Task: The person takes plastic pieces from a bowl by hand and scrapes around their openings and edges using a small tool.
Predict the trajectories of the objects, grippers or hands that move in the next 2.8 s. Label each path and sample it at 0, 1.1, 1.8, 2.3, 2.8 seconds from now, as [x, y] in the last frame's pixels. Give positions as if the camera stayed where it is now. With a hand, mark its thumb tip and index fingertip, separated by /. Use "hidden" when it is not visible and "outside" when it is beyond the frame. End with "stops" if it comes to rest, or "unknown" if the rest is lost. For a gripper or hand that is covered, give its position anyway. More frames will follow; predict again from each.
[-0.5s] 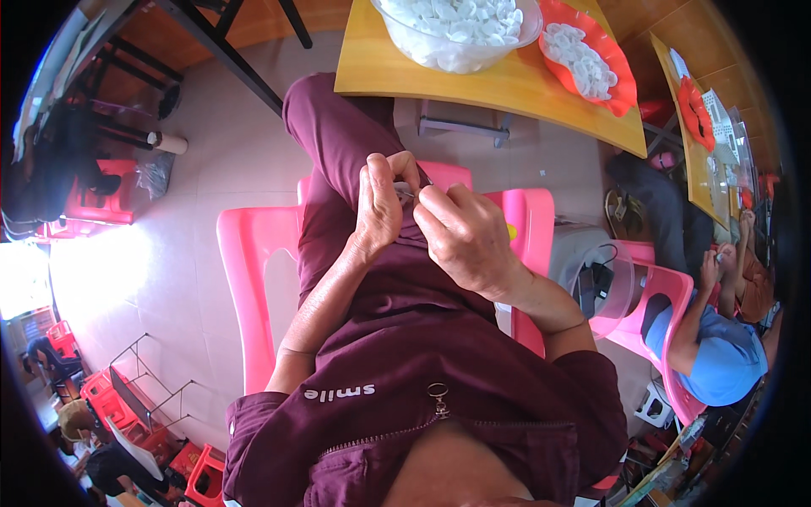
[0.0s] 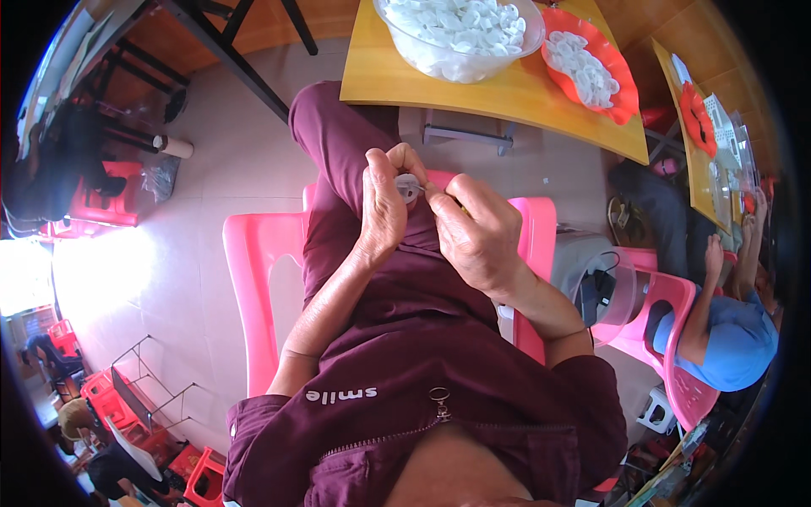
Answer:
round white plastic piece: [407, 189] [451, 157] [538, 152] [532, 154] [544, 160]
small black and yellow scraping tool: [426, 190] [503, 185] [581, 195] [580, 188] [578, 181]
left hand: [359, 150]/[414, 186] [395, 104]/[467, 138] [500, 130]/[537, 118] [518, 151]/[534, 133] [526, 161]/[541, 142]
right hand: [441, 206]/[440, 198] [462, 178]/[475, 128] [533, 171]/[546, 120] unknown

